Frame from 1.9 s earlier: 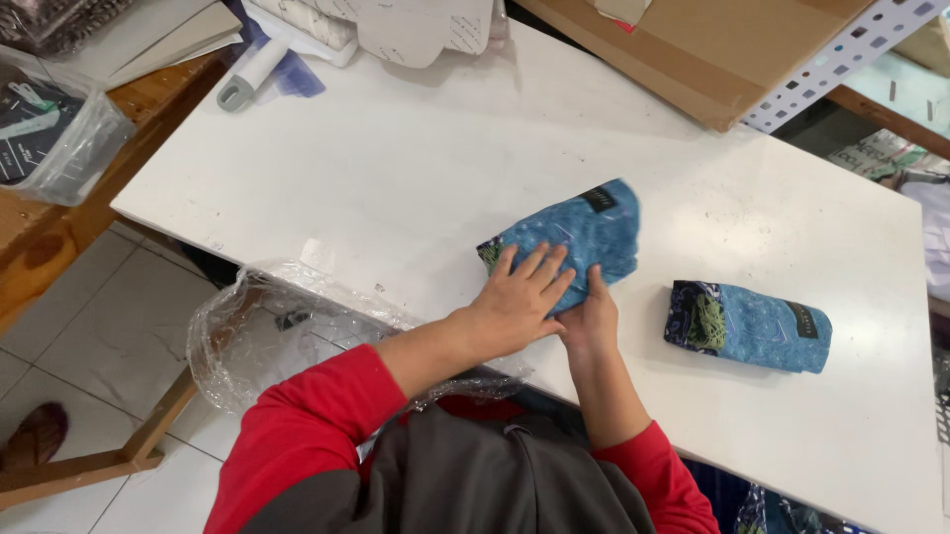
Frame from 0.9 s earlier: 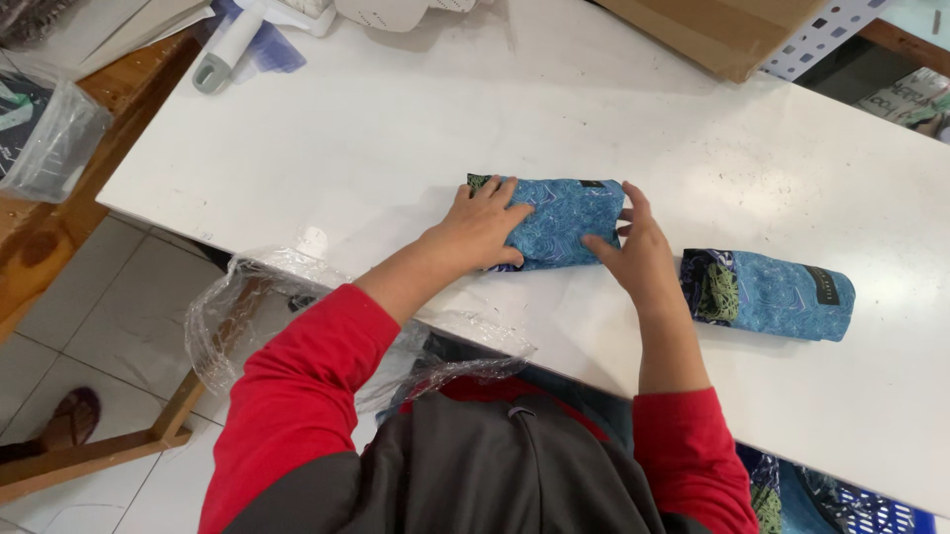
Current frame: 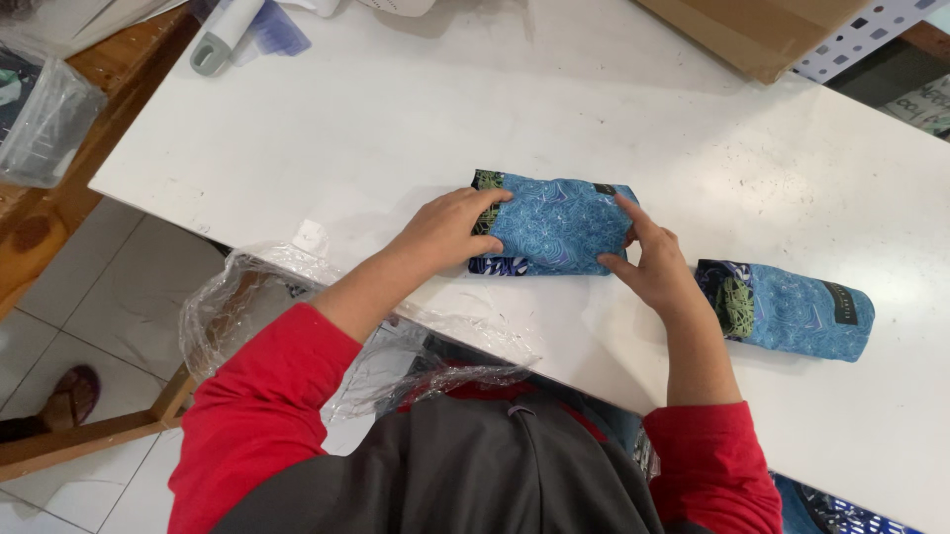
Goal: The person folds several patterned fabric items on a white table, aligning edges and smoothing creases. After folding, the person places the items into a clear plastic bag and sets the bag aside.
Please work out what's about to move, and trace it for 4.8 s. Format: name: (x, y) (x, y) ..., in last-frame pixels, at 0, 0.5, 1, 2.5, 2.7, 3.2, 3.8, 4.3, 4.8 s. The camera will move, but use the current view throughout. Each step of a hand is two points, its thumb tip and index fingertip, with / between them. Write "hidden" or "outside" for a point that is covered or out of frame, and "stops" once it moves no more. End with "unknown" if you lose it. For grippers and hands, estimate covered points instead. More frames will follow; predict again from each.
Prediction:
blue patterned fabric item with black label: (552, 227) (543, 243) (542, 251) (534, 252) (539, 247) (573, 243) (580, 248) (592, 273) (603, 240)
left hand: (506, 248)/(513, 191) (489, 217)/(492, 208) (504, 249)/(512, 231) (495, 292)/(495, 293) (504, 305)/(504, 299) (532, 264)/(524, 220) (564, 231)/(559, 206) (569, 297)/(573, 237) (548, 270)/(548, 206)
right hand: (601, 262)/(615, 203) (584, 297)/(587, 215) (574, 271)/(569, 245) (586, 264)/(613, 245) (575, 270)/(599, 244) (634, 239)/(622, 210) (621, 247)/(607, 221) (664, 250)/(621, 219) (673, 234)/(639, 210)

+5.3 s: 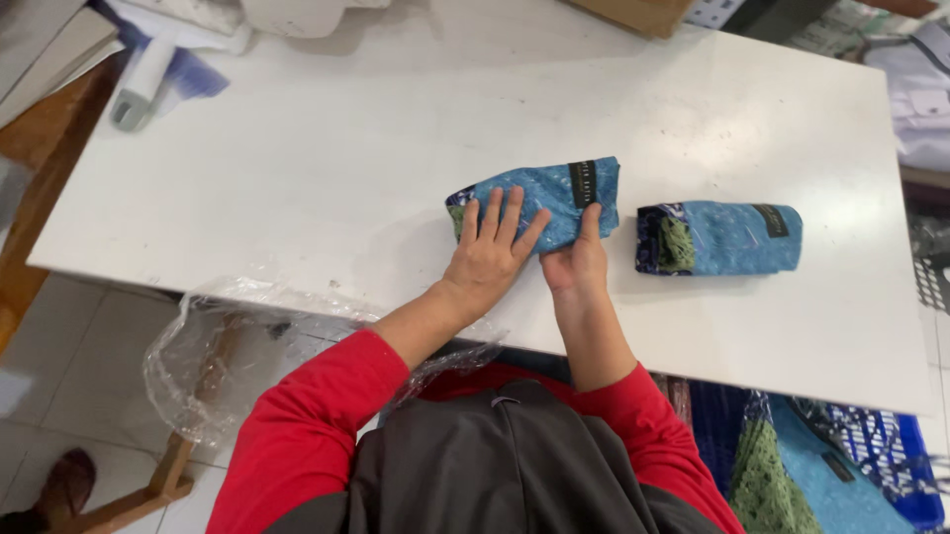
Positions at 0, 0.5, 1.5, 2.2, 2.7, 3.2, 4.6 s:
blue patterned fabric item with black label: (537, 205) (577, 172) (696, 228) (660, 306) (659, 272) (650, 278) (661, 331)
blue patterned fabric item with black label: (718, 239) (718, 239) (669, 335) (641, 337) hidden hidden hidden
left hand: (519, 244)/(542, 210) (522, 208)/(554, 171) (630, 210)/(685, 214) (633, 272)/(666, 312) (643, 295)/(648, 238) (626, 274)/(635, 237) (638, 336)/(642, 287)
right hand: (601, 201)/(576, 184) (666, 265)/(721, 212) (730, 222)/(725, 203) (693, 240)/(689, 225) (701, 259)/(716, 256) (683, 218)/(687, 207) (726, 316)/(725, 298)

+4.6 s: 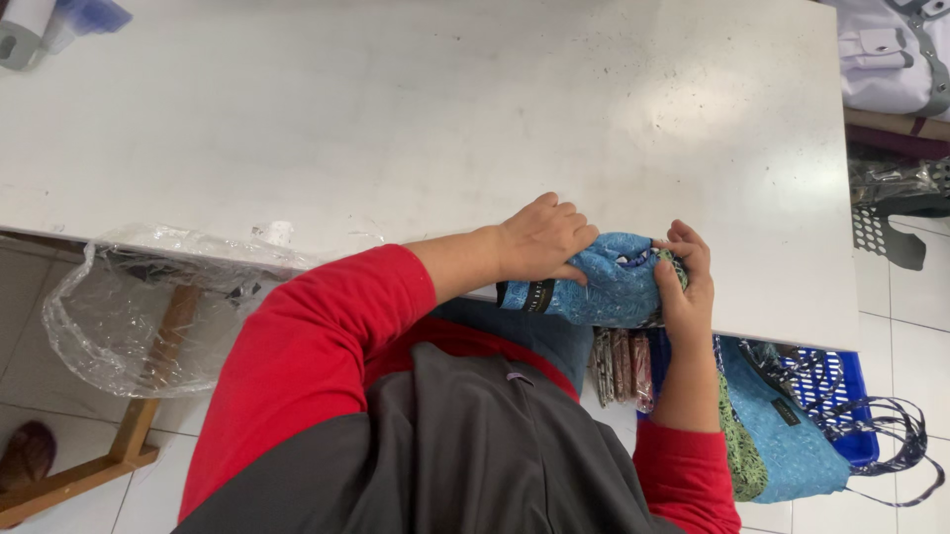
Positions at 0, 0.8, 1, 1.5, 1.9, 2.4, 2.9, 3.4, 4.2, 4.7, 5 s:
blue patterned fabric item with black label: (601, 282) (584, 279) (572, 269) (247, 143) (233, 140) (232, 139) (234, 139) (238, 139) (277, 159) (272, 158) (258, 147)
blue patterned fabric item with black label: hidden hidden hidden hidden hidden hidden hidden hidden (254, 142) (248, 140) (233, 134)
left hand: (580, 288)/(583, 239) (577, 268)/(566, 231) (560, 266)/(556, 231) (221, 158)/(235, 157) (202, 154)/(213, 157) (201, 152)/(215, 155) (204, 152)/(217, 155) (208, 154)/(222, 159) (251, 172)/(256, 174) (247, 164)/(248, 161) (226, 150)/(233, 151)
right hand: (662, 264)/(661, 247) (630, 250)/(645, 250) (612, 222)/(629, 223) (354, 10)/(361, 3) outside outside outside outside outside outside outside

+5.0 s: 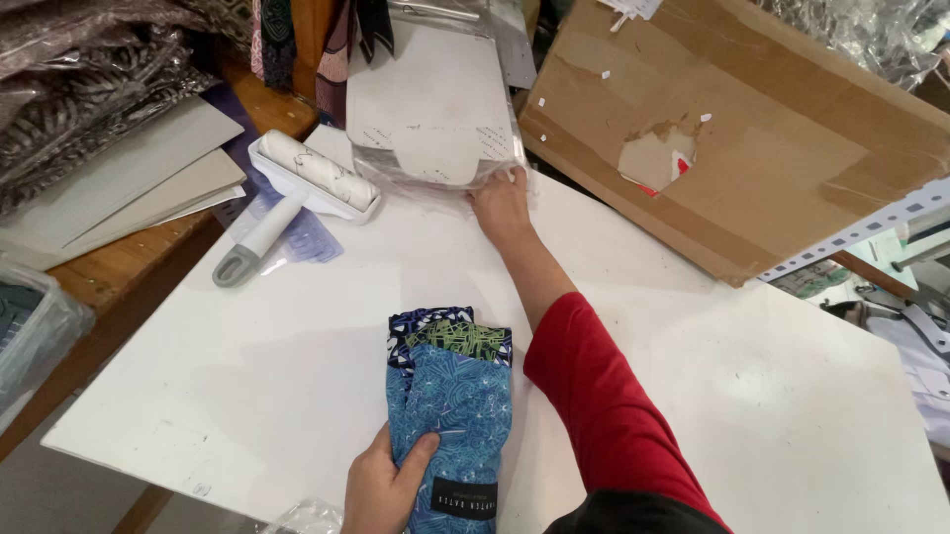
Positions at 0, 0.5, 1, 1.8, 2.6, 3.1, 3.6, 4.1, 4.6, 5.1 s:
blue patterned fabric item with black label: (453, 427) (438, 420) (430, 401) (541, 508) (609, 519) outside outside outside outside (722, 517)
blue patterned fabric item with black label: (430, 408) (417, 393) (455, 394) (577, 496) (634, 526) hidden hidden hidden hidden hidden
clear plastic bag: (453, 160) (451, 162) (573, 305) (732, 408) (733, 425) (727, 432) (713, 440) (724, 453) (764, 532) (774, 440)
clear plastic bag: hidden hidden (670, 382) outside outside outside stops
left hand: (429, 433)/(418, 419) (420, 425)/(412, 411) (417, 413)/(405, 402) (520, 521)/(518, 494) (579, 523)/(575, 502) outside outside outside outside outside/(665, 499)
right hand: (473, 197)/(477, 195) (482, 205)/(485, 206) (696, 370)/(699, 364) (684, 516)/(694, 493) (696, 506)/(696, 502) (752, 501)/(748, 488) (717, 527)/(705, 518) (781, 520)/(784, 513) outside outside/(867, 532)

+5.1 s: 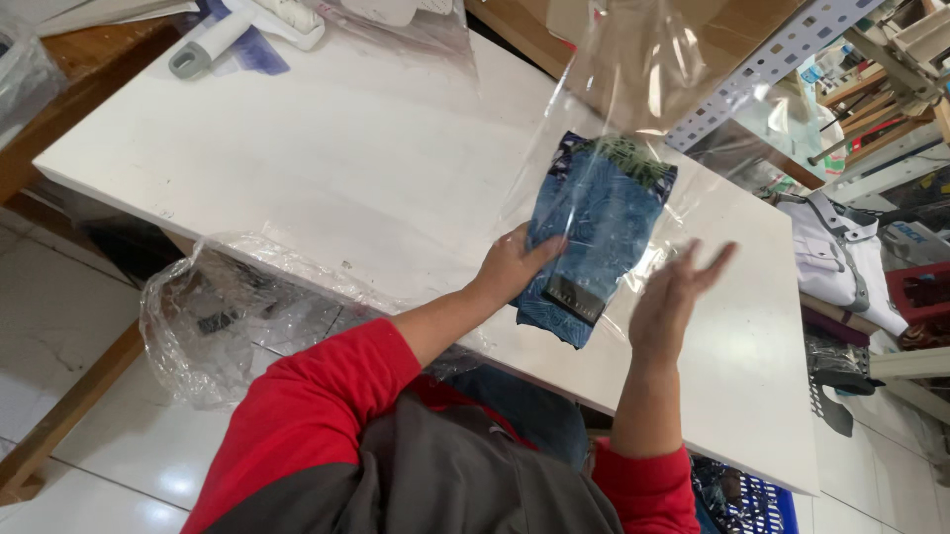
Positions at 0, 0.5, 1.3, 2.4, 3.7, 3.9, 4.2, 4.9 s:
blue patterned fabric item with black label: (594, 237) (576, 213) (592, 212) (558, 243) (542, 253) (536, 257) (526, 262) (521, 256)
clear plastic bag: (623, 148) (579, 216) (566, 219) (523, 264) (500, 271) (501, 277) (506, 276) (511, 267)
left hand: (564, 243)/(557, 239) (556, 214)/(538, 212) (579, 214)/(571, 212) (498, 285)/(530, 277) (480, 294)/(516, 271) (471, 303)/(502, 275) (491, 263)/(494, 269) (487, 307)/(515, 253)
right hand: (684, 280)/(696, 230) (578, 274)/(550, 267) (577, 300)/(562, 303) (505, 315)/(503, 328) (474, 333)/(458, 331) (547, 347)/(539, 362) (605, 226)/(587, 237) (587, 240)/(583, 249)

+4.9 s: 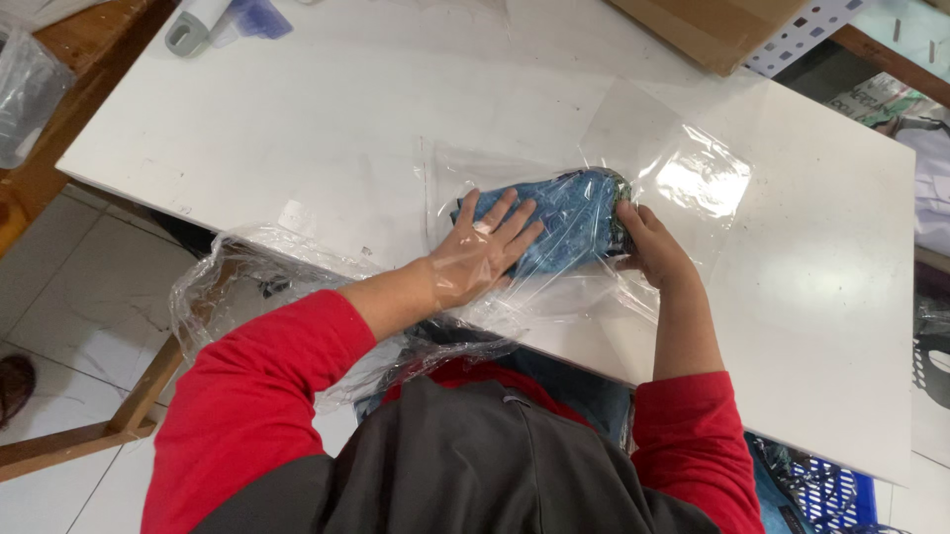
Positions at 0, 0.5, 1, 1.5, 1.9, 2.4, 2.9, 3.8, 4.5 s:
blue patterned fabric item with black label: (546, 223) (546, 210) (555, 206) (546, 199) (549, 195) (536, 185) (397, 209) (388, 192) (428, 245)
blue patterned fabric item with black label: (546, 223) (546, 210) (555, 209) (546, 202) (549, 198) (536, 188) (395, 213) (378, 210) hidden
clear plastic bag: (534, 234) (534, 215) (544, 212) (541, 209) (557, 202) (558, 209) (597, 237) stops
left hand: (505, 283)/(537, 223) (505, 243)/(540, 203) (507, 236)/(548, 207) (492, 237)/(532, 209) (503, 221)/(541, 189) (491, 204)/(521, 178) (340, 214)/(372, 205) (381, 205)/(374, 191) (413, 224)/(433, 212)
right hand: (625, 201)/(620, 209) (609, 245)/(625, 222) (640, 212)/(626, 211) (636, 211)/(628, 213) (637, 206)/(624, 215) (650, 211)/(639, 210) (685, 126)/(717, 87) (454, 170)/(444, 186) (477, 184)/(455, 201)

